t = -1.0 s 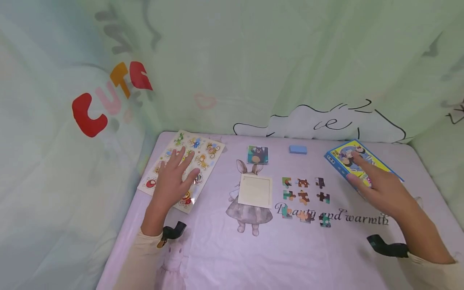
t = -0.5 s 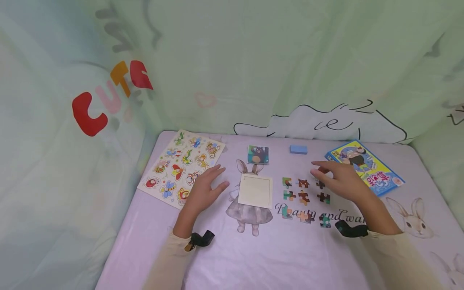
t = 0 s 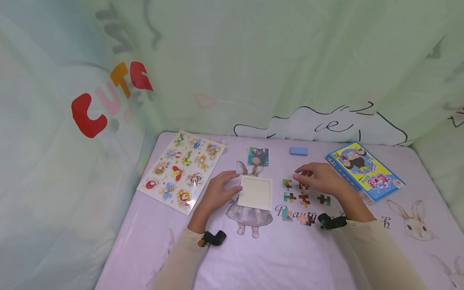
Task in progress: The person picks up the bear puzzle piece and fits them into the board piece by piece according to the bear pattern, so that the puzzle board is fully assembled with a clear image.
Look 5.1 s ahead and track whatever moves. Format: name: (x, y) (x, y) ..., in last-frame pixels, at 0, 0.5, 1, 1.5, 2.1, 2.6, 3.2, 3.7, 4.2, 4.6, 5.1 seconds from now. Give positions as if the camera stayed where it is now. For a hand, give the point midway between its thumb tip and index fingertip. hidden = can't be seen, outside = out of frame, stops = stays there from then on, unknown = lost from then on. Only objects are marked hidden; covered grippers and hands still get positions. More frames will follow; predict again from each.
green corner puzzle piece: (287, 184) (287, 184) (287, 183) (286, 182) (283, 179) (271, 182) (258, 182) (251, 183) (248, 184) stops
left hand: (251, 181) (254, 185) (253, 188) stops
right hand: (304, 175) (298, 179) (297, 182) (298, 184) (297, 179) (283, 180) (271, 180) (264, 181) stops

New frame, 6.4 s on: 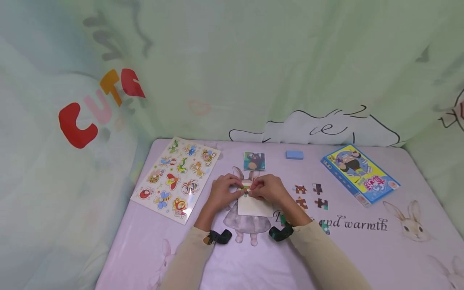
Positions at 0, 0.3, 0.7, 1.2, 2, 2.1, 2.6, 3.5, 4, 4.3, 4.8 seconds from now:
brown bear face puzzle piece: (300, 189) (300, 189) (300, 189) (300, 189) (300, 189) (300, 189) (299, 189) (299, 189) (297, 187) (289, 187) (271, 186)
right hand: (261, 191) (261, 192) (262, 192) (272, 185) (310, 184) (311, 185) (312, 187) (312, 188) (309, 186) (299, 185) (283, 183)

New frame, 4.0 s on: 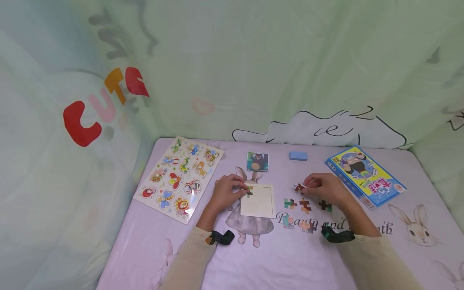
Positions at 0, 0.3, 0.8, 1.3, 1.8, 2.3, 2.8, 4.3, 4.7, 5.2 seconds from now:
brown bear face puzzle piece: (300, 188) (292, 188) (275, 187) (262, 187) (257, 190) stops
right hand: (312, 188) (303, 186) (287, 184) (277, 185) (271, 186) (270, 186) (271, 188) (275, 190) (271, 190) (269, 191)

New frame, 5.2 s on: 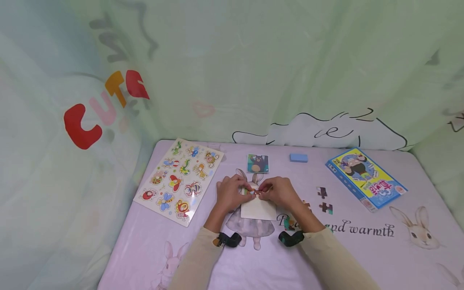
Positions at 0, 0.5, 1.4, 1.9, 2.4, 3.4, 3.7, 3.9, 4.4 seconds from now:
right hand: (269, 193) (270, 193) (270, 192) (277, 190) (314, 186) (336, 192) stops

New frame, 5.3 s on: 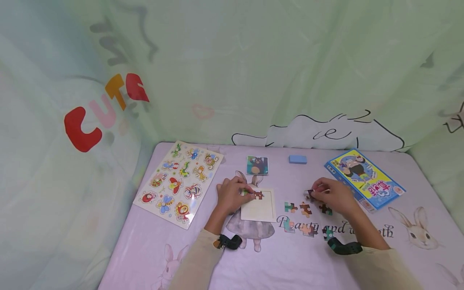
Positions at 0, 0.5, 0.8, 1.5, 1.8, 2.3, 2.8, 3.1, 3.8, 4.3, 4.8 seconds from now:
dark purple corner puzzle piece: (312, 194) (289, 194) (279, 194) (266, 195) stops
left hand: (264, 193) (264, 193) (264, 193) (264, 193) (264, 193) (264, 193) (264, 193) (267, 193) (274, 193) stops
right hand: (321, 191) (301, 191) (292, 191) (280, 192) (279, 192) stops

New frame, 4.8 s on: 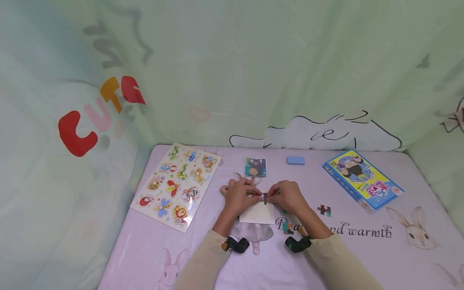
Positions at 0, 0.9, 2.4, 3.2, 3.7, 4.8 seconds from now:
left hand: (271, 194) (272, 195) (258, 193) stops
right hand: (277, 197) (277, 197) (277, 197) (294, 206) stops

